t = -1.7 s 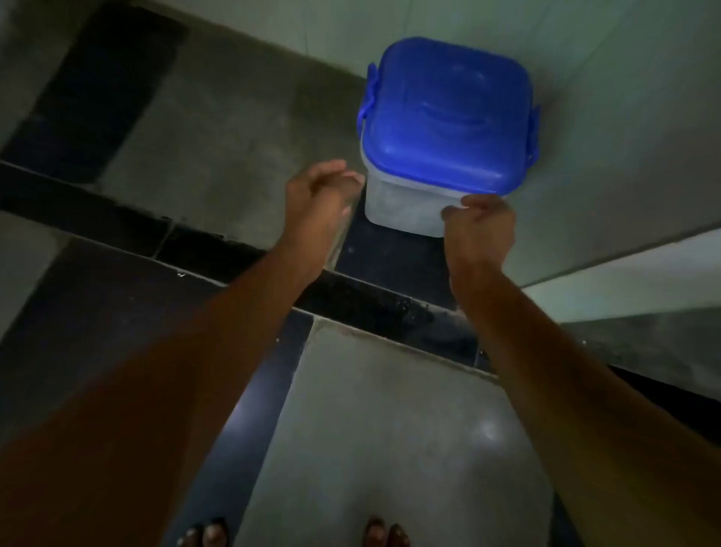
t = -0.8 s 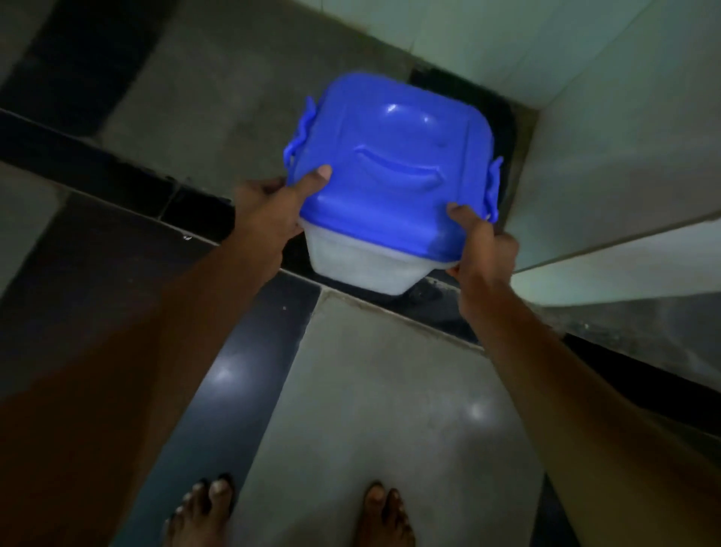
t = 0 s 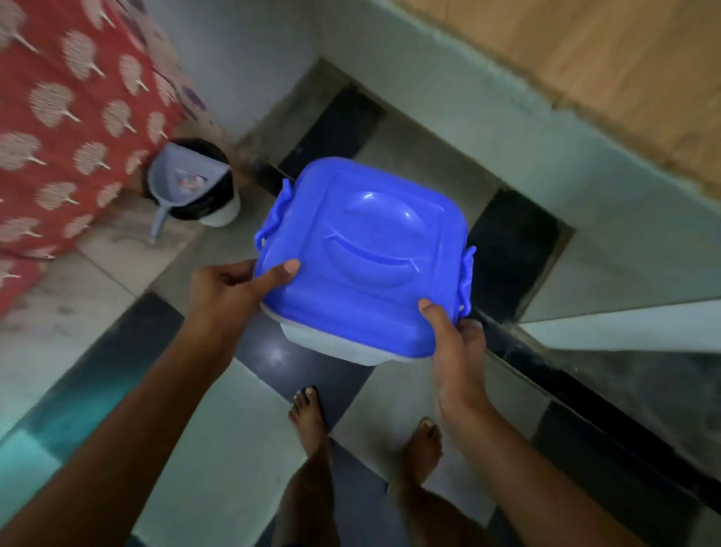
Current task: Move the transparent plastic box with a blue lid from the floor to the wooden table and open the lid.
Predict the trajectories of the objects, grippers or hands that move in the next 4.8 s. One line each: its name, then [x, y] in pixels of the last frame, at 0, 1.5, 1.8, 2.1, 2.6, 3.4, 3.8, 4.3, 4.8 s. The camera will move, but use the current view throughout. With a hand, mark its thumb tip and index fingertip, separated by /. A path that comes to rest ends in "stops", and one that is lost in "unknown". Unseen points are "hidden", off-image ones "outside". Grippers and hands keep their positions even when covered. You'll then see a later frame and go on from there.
transparent plastic box: [355, 310] outside outside outside outside outside outside outside outside
blue plastic lid: [366, 257] hidden hidden outside outside outside outside outside outside

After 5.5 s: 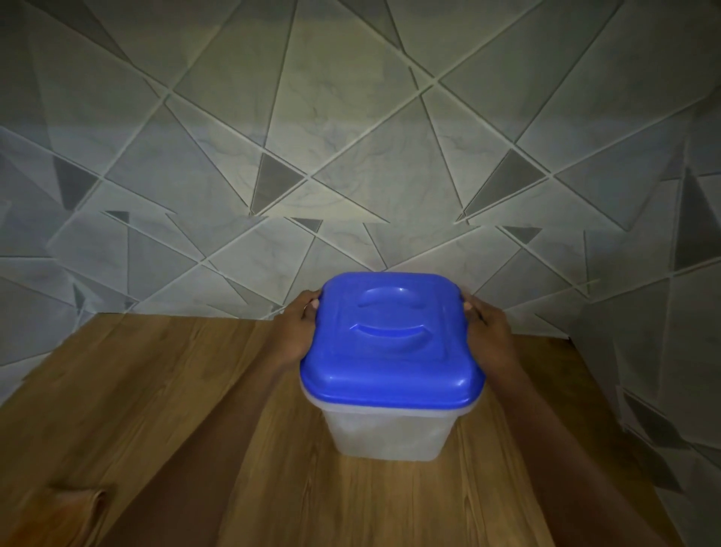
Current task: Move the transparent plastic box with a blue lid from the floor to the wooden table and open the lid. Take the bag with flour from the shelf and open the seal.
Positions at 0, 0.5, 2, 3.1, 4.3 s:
transparent plastic box: [391, 408] [391, 411] [388, 371] stops
blue plastic lid: [391, 337] [391, 338] [581, 347] [563, 420] [553, 442]
left hand: [314, 298]/[325, 292] [318, 324]/[329, 327] [517, 324]/[475, 304] [513, 464]/[486, 417] [388, 487]/[395, 469]
right hand: [465, 304]/[453, 300] [466, 307]/[453, 312] [694, 375]/[651, 352] [551, 439]/[558, 467] [428, 474]/[425, 473]

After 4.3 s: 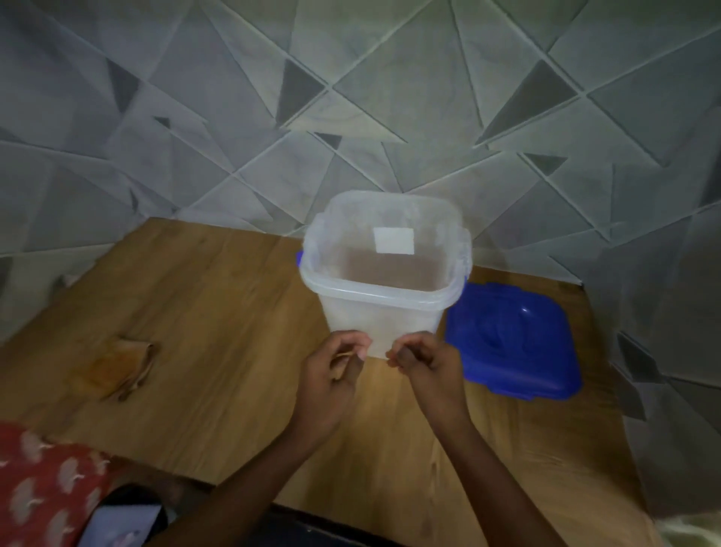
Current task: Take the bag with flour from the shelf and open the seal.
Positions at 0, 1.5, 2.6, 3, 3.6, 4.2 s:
left hand: [361, 352]/[369, 339] outside outside outside outside unknown
right hand: [399, 353]/[396, 350] outside outside outside unknown

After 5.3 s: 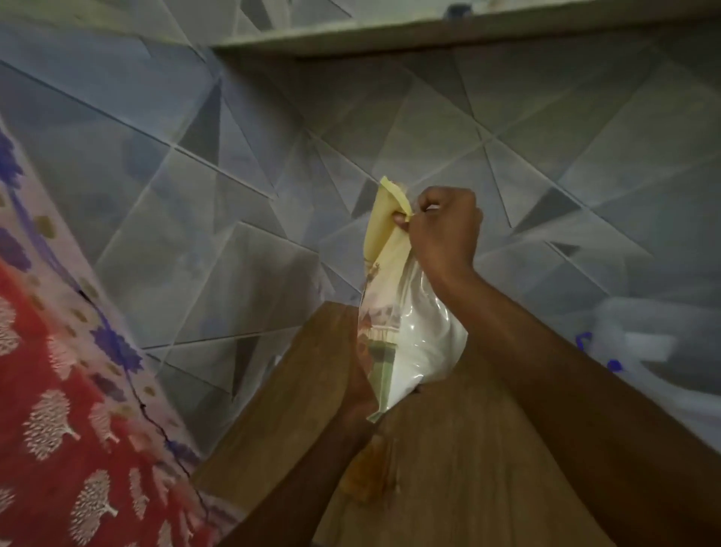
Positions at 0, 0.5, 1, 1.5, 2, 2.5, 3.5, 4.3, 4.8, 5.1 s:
clear zip bag of flour: [406, 310] [478, 358] [483, 397] [480, 410] [485, 413] [486, 416] [470, 343] [476, 348] [480, 353] [465, 353]
right hand: [393, 216]/[412, 223] [481, 300]/[474, 298] [463, 366]/[468, 364] [437, 431]/[444, 416] [472, 348]/[460, 335] [486, 337]/[469, 338] [531, 311]/[529, 309] [536, 350]/[533, 346] [546, 335]/[543, 336] [527, 335]/[523, 334]

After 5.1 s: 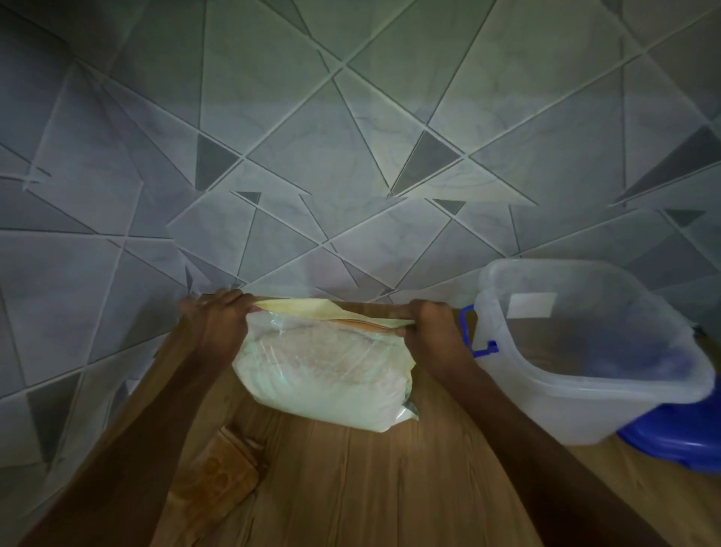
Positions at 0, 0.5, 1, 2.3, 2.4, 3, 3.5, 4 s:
clear zip bag of flour: [329, 361] [329, 362] [312, 359] [320, 365] [320, 365] [309, 368] [308, 363] [299, 360]
left hand: [242, 320]/[249, 307] [282, 316]/[292, 297] [419, 355]/[407, 356] [311, 332]/[321, 326] [312, 331]/[320, 323] [230, 301]/[229, 300] [202, 296]/[204, 296] [226, 291]/[222, 288]
right hand: [400, 327]/[396, 324] [397, 350]/[389, 336] [425, 338]/[417, 330] [347, 328]/[349, 313] [348, 324]/[348, 314] [362, 332]/[361, 326] [355, 331]/[358, 328] [293, 322]/[303, 278]

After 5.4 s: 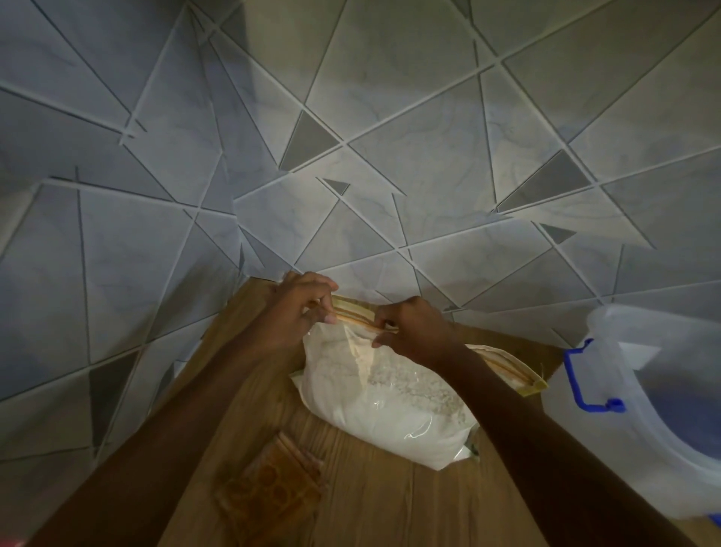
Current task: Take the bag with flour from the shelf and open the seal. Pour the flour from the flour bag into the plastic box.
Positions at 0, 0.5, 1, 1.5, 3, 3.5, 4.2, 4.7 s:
clear zip bag of flour: [385, 386] [388, 385] [386, 385] [388, 385] [461, 305] [573, 270] [654, 286] [675, 290]
left hand: [335, 316]/[331, 314] [331, 313]/[331, 307] [325, 298]/[323, 287] [296, 363]/[304, 366] [329, 229]/[331, 244] [394, 169]/[388, 173] [529, 142]/[501, 155] [565, 138]/[537, 145]
right hand: [369, 343]/[376, 328] [381, 334]/[384, 318] [371, 332]/[369, 321] [406, 351]/[400, 346] [553, 210]/[544, 222] outside outside outside

